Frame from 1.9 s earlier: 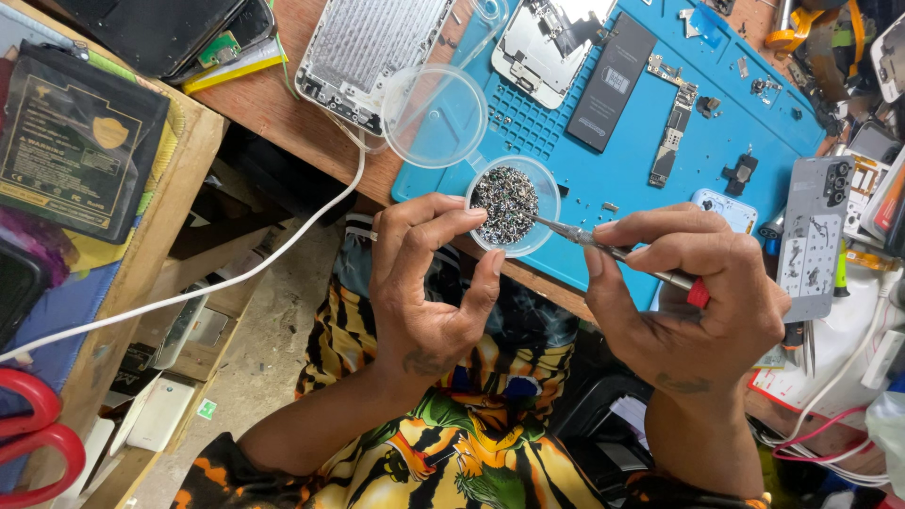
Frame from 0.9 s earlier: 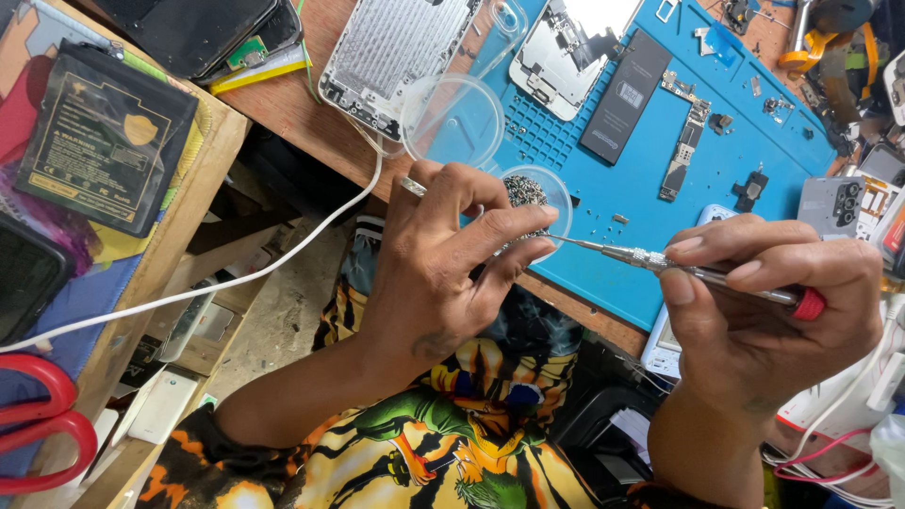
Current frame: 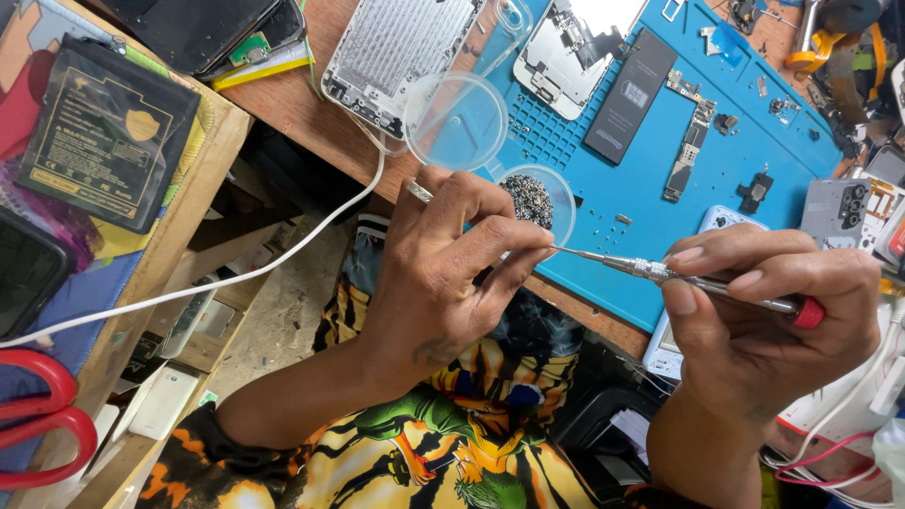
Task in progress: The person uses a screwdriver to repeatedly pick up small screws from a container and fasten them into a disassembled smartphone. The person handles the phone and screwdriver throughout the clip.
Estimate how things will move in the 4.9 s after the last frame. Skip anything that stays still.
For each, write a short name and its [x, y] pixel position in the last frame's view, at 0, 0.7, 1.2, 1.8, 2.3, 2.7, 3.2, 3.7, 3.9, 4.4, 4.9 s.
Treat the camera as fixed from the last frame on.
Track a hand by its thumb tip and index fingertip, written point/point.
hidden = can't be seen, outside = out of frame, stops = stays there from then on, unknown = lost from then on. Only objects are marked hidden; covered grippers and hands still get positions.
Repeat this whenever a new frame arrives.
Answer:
silver precision screwdriver with red cap: [689, 280] [717, 277] [898, 333] [852, 292] [846, 278] [855, 252] [844, 243] [839, 260] [851, 239] [828, 251] [715, 302]
left hand: [542, 257]/[541, 241] [515, 242]/[529, 212] [663, 362]/[679, 342] [681, 356]/[699, 339] [674, 358]/[698, 338] [669, 357]/[695, 337] [665, 358]/[693, 338] [666, 355]/[695, 338] [668, 354]/[691, 337] [675, 367]/[696, 345] [507, 265]/[509, 236]
right hand: [676, 272]/[752, 280] [714, 267]/[775, 280] [856, 330]/outside [827, 286]/[891, 298] [816, 268]/[880, 274] [817, 245]/[885, 229] [835, 229]/[868, 210] [816, 244]/[847, 219] [811, 225]/[866, 213] [791, 254]/[854, 243] [686, 298]/[773, 304]

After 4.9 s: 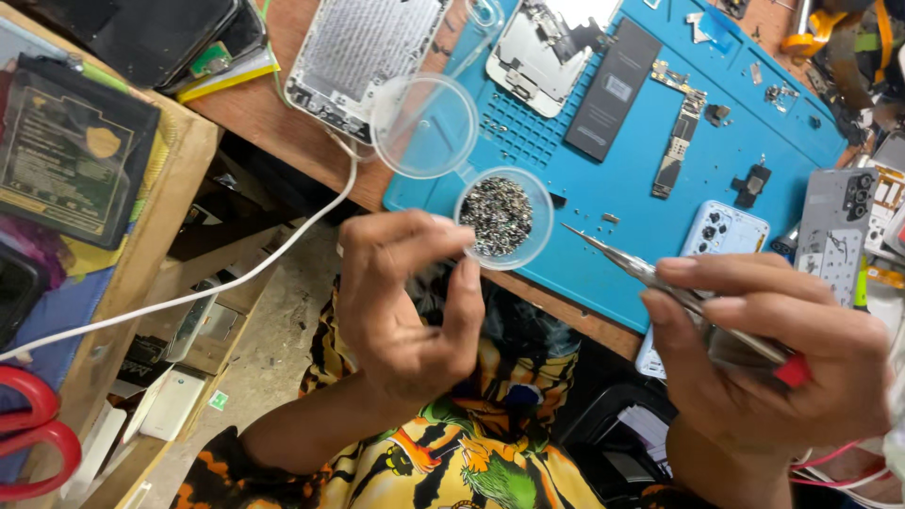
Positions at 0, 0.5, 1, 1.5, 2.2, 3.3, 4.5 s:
silver precision screwdriver with red cap: [686, 298] [617, 255] [641, 269] [689, 288] [673, 281] [644, 277] [696, 284]
left hand: [474, 262]/[470, 233] [489, 246]/[474, 208] [495, 245]/[483, 206] [525, 249]/[517, 227] [529, 248]/[529, 222] [503, 226]/[507, 197] [534, 263]/[537, 232]
right hand: [656, 295]/[743, 301] [580, 246]/[642, 240] [605, 260]/[678, 251] [668, 285]/[751, 275] [654, 280]/[731, 259] [613, 272]/[682, 254] [678, 283]/[752, 275]

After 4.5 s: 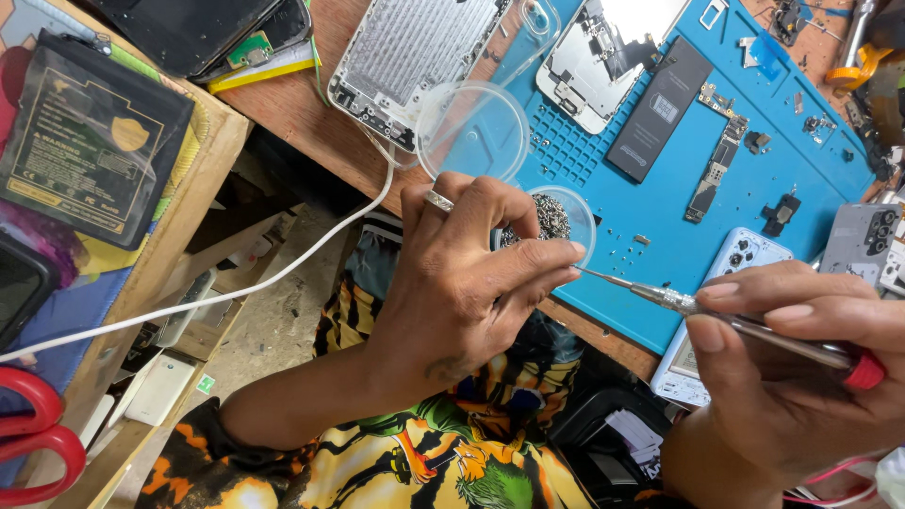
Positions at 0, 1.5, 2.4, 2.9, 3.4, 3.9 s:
silver precision screwdriver with red cap: [731, 320] [704, 328] [678, 308] [681, 310] [713, 322] [670, 302]
left hand: [568, 287]/[576, 255] [538, 249]/[551, 218] [536, 250]/[546, 222] [532, 248]/[545, 222] [555, 288]/[562, 262] [544, 262]/[546, 240]
right hand: [710, 316]/[794, 316] [683, 323]/[765, 298] [647, 301]/[726, 278] [653, 299]/[739, 279] [687, 319]/[778, 300] [643, 298]/[722, 277]

